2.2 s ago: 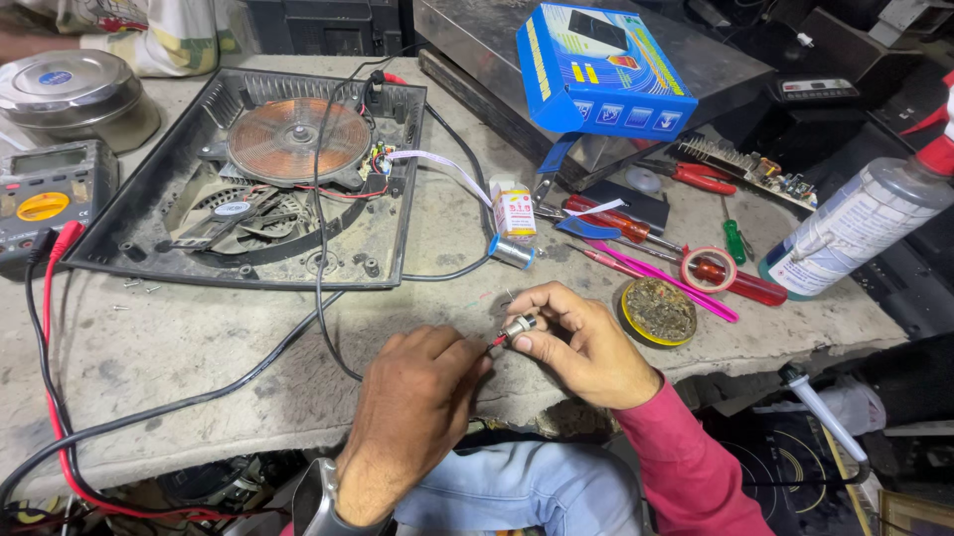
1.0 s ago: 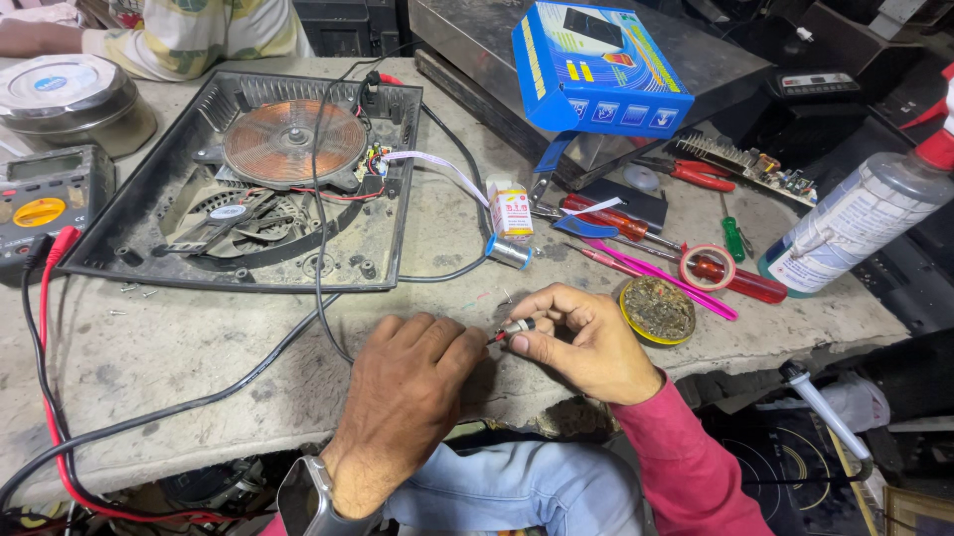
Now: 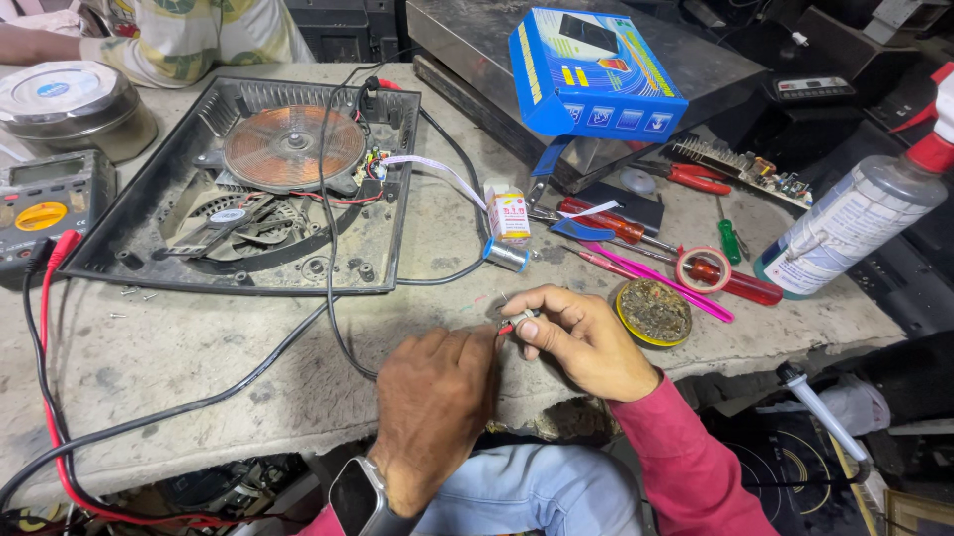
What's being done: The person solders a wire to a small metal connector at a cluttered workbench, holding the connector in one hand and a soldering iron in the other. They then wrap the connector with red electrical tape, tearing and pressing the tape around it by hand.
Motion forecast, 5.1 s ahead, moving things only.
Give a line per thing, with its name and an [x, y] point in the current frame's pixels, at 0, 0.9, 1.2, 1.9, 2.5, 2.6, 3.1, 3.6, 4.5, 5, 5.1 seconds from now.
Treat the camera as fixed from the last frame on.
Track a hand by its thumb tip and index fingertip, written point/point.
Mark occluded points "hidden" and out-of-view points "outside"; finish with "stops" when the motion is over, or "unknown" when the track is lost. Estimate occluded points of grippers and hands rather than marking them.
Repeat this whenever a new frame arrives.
small metal connector: [522, 317] [521, 329] [520, 328] [520, 334] [525, 339] [525, 338] [524, 343] [539, 324] [564, 320] [553, 324] [554, 325]
thin black wire: [329, 290] [325, 293] [323, 291] [320, 292] [326, 295] [325, 294] [330, 295] [338, 294] [358, 291] stops
left hand: [485, 363]/[486, 332] [483, 368]/[488, 348] [478, 365]/[485, 346] [495, 348]/[480, 348] [505, 357]/[489, 353] [506, 357]/[490, 351] [501, 349]/[490, 309] [527, 351]/[514, 312] [525, 348]/[521, 332] [522, 341]/[518, 336] [520, 344]/[520, 340]
right hand: [521, 327]/[507, 314] [520, 337]/[510, 328] [520, 338]/[509, 330] [519, 341]/[522, 326] [526, 348]/[550, 337] [525, 349]/[523, 332] [527, 347]/[518, 346] [547, 323]/[538, 319] [566, 332]/[572, 307] [553, 334]/[553, 313] [554, 333]/[554, 313]

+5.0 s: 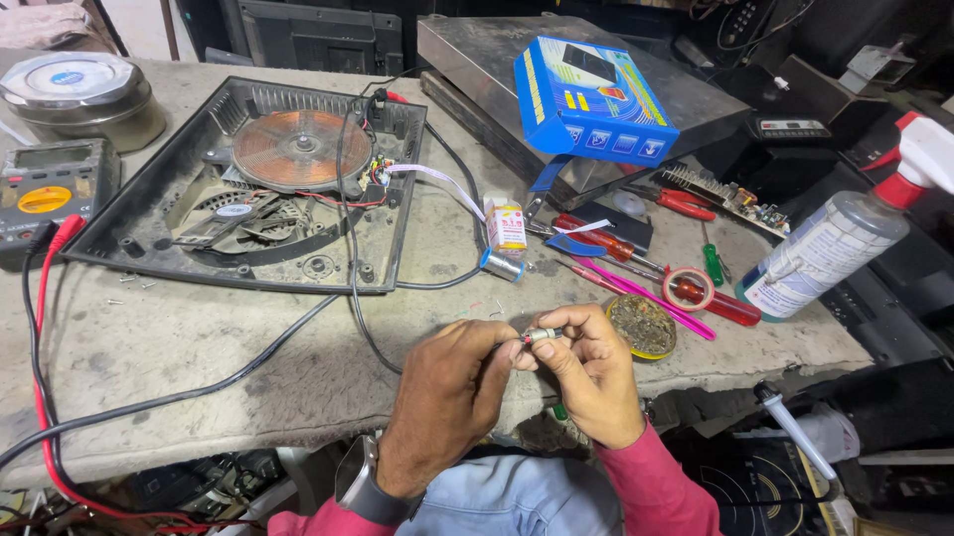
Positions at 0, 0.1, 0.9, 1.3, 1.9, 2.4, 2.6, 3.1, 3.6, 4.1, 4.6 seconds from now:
small metal connector: [543, 335] [543, 336] [560, 344] [572, 342] [552, 344] [537, 346] [534, 346] [529, 353] [524, 353] [521, 353] [520, 361]
thin black wire: [355, 293] [353, 292] [364, 295] [375, 294] [364, 294] [353, 294] stops
left hand: [513, 348]/[510, 343] [511, 352]/[511, 347] [524, 361]/[525, 363] [528, 352]/[537, 357] [512, 351]/[510, 362] [505, 351]/[504, 358] [502, 353]/[500, 370] [499, 355]/[496, 360] [499, 358]/[498, 364] stops
right hand: [542, 345]/[542, 325] [543, 344]/[544, 324] [561, 350]/[544, 335] [570, 346]/[553, 334] [546, 351]/[536, 338] [531, 353]/[521, 342] [529, 353]/[519, 344] [526, 359]/[517, 352] [521, 362]/[513, 351] [521, 366]/[511, 344] [517, 372]/[511, 351]

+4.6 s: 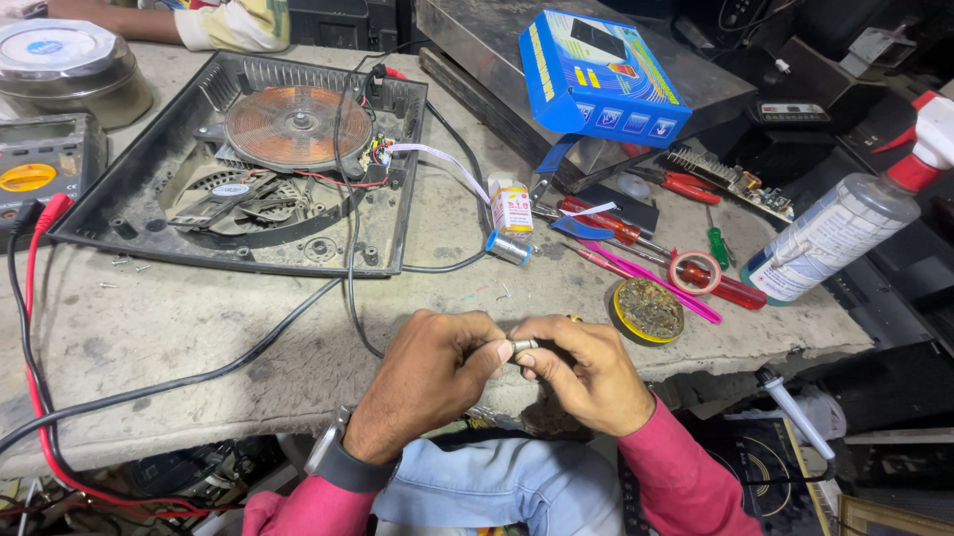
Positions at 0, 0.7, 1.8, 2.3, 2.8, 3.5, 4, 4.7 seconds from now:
small metal connector: [523, 345] [532, 340] [517, 338] [506, 337] [516, 334] [509, 329] stops
blue spool of solder wire: [508, 247] [508, 247] [508, 247] [508, 247] [508, 247] [518, 252] [524, 255] [589, 290]
left hand: [503, 347]/[500, 352] [494, 332]/[492, 309] [493, 359]/[487, 340] [496, 357]/[492, 342] [493, 352]/[485, 344] [511, 248]/[520, 240] [496, 266]/[521, 238] [606, 325]/[592, 287]
right hand: [522, 356]/[516, 335] [532, 346]/[529, 340] [526, 348]/[554, 312] [515, 339]/[542, 327] [552, 335]/[587, 318] [602, 328]/[686, 293] [576, 352]/[665, 287] [606, 329]/[602, 321]

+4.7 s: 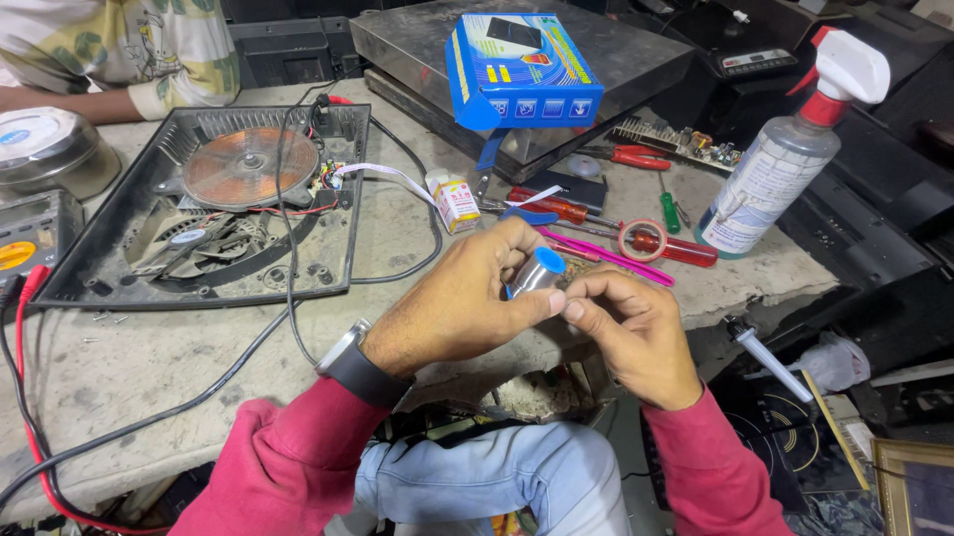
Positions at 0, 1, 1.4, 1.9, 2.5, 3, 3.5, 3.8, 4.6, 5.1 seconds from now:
blue spool of solder wire: [537, 272] [540, 266] [543, 248] [569, 255] [537, 266] [428, 322] [432, 319] [434, 323] [440, 324] [442, 321]
soldering iron with pale blue handle: [765, 356] [765, 356] [765, 356] [765, 356] [765, 356] [786, 352] [784, 327] [632, 304] stops
left hand: [558, 302]/[542, 269] [565, 287]/[549, 257] [547, 259]/[539, 226] [554, 268]/[554, 234] [528, 276]/[531, 236] [445, 327]/[426, 307] [443, 316]/[428, 303] [445, 326]/[429, 309] stops
right hand: [569, 307]/[566, 300] [592, 291]/[586, 286] [549, 323]/[610, 258] [548, 323]/[609, 264] [619, 333]/[676, 289] [826, 375]/[802, 361] [822, 343]/[800, 341] [658, 295]/[643, 294] stops

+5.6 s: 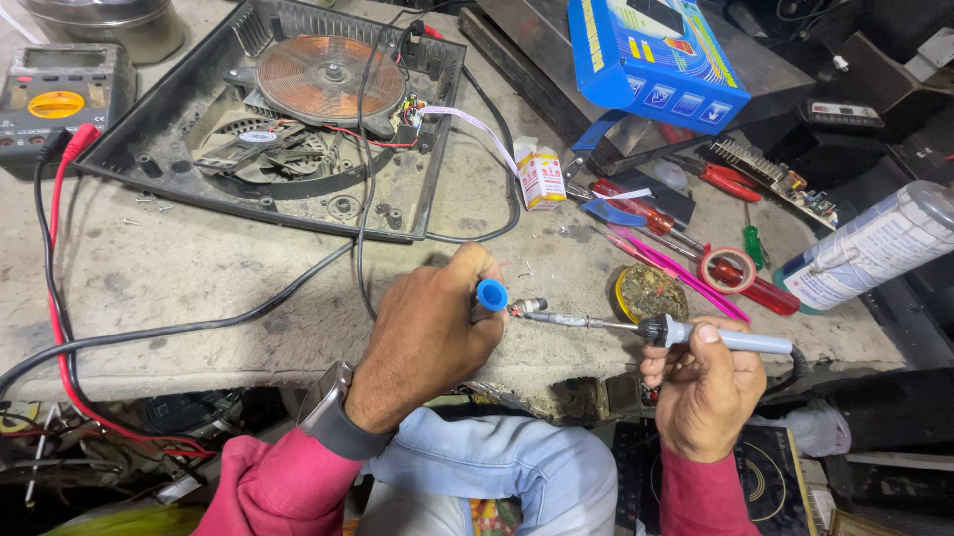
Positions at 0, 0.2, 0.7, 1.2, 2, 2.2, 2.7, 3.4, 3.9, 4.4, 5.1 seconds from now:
blue spool of solder wire: [490, 298] [491, 298] [494, 299] [487, 290] [501, 315] [486, 290] [550, 287] [605, 291] [489, 268] [487, 296] [491, 288]
round yellow flux tin: [650, 295] [650, 295] [650, 295] [650, 295] [650, 295] [650, 295] [641, 299] [628, 333] [647, 307] stops
soldering iron with pale blue handle: [681, 332] [682, 333] [683, 333] [692, 332] [751, 394] [743, 364] [713, 298] [702, 363] [745, 315] [712, 357] [700, 364]
left hand: [498, 304]/[487, 283] [499, 305]/[489, 283] [500, 311]/[494, 286] [497, 295]/[489, 275] [514, 320]/[505, 298] [506, 299]/[502, 268] [565, 297]/[564, 239] [598, 303]/[607, 253] [513, 280]/[503, 235] [505, 309]/[499, 270] [503, 304]/[505, 266]
right hand: [708, 329]/[694, 324] [708, 330]/[694, 324] [711, 330]/[697, 323] [730, 330]/[709, 325] [753, 416]/[784, 387] [732, 384]/[763, 357] [606, 316]/[703, 290] [579, 355]/[680, 371] [642, 340]/[732, 324] [713, 379]/[732, 355] [721, 379]/[714, 355]

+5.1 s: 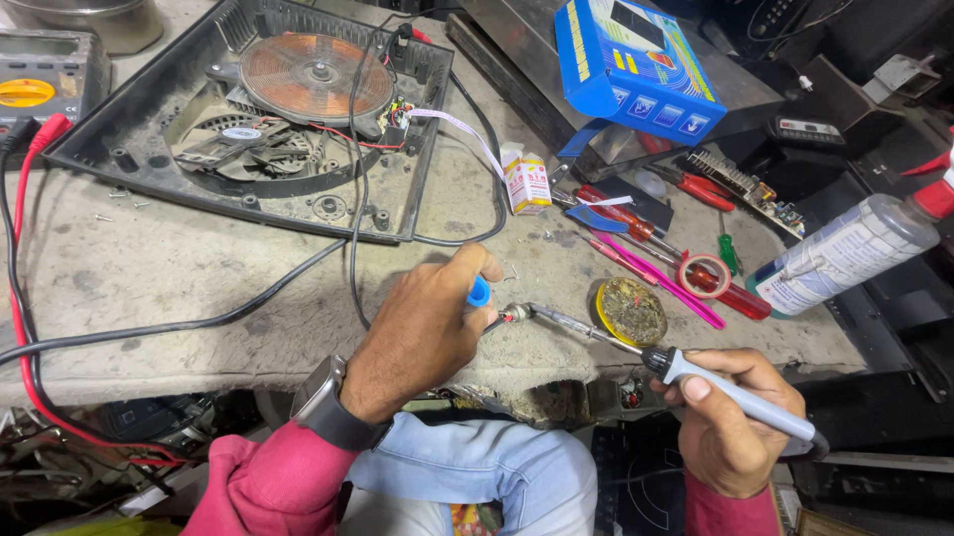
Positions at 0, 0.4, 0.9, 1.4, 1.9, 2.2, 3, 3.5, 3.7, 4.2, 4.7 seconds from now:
blue spool of solder wire: [477, 292] [477, 294] [480, 295] [483, 296] [490, 296] [499, 296] [490, 292] [479, 301] [489, 317] [496, 319] [500, 319]
right hand: [700, 382]/[693, 358] [682, 379]/[676, 356] [676, 372]/[671, 350] [683, 372]/[679, 348] [678, 372]/[675, 349] [680, 372]/[678, 350] [667, 383]/[675, 358] [696, 382]/[704, 360] [687, 379]/[697, 355] stops

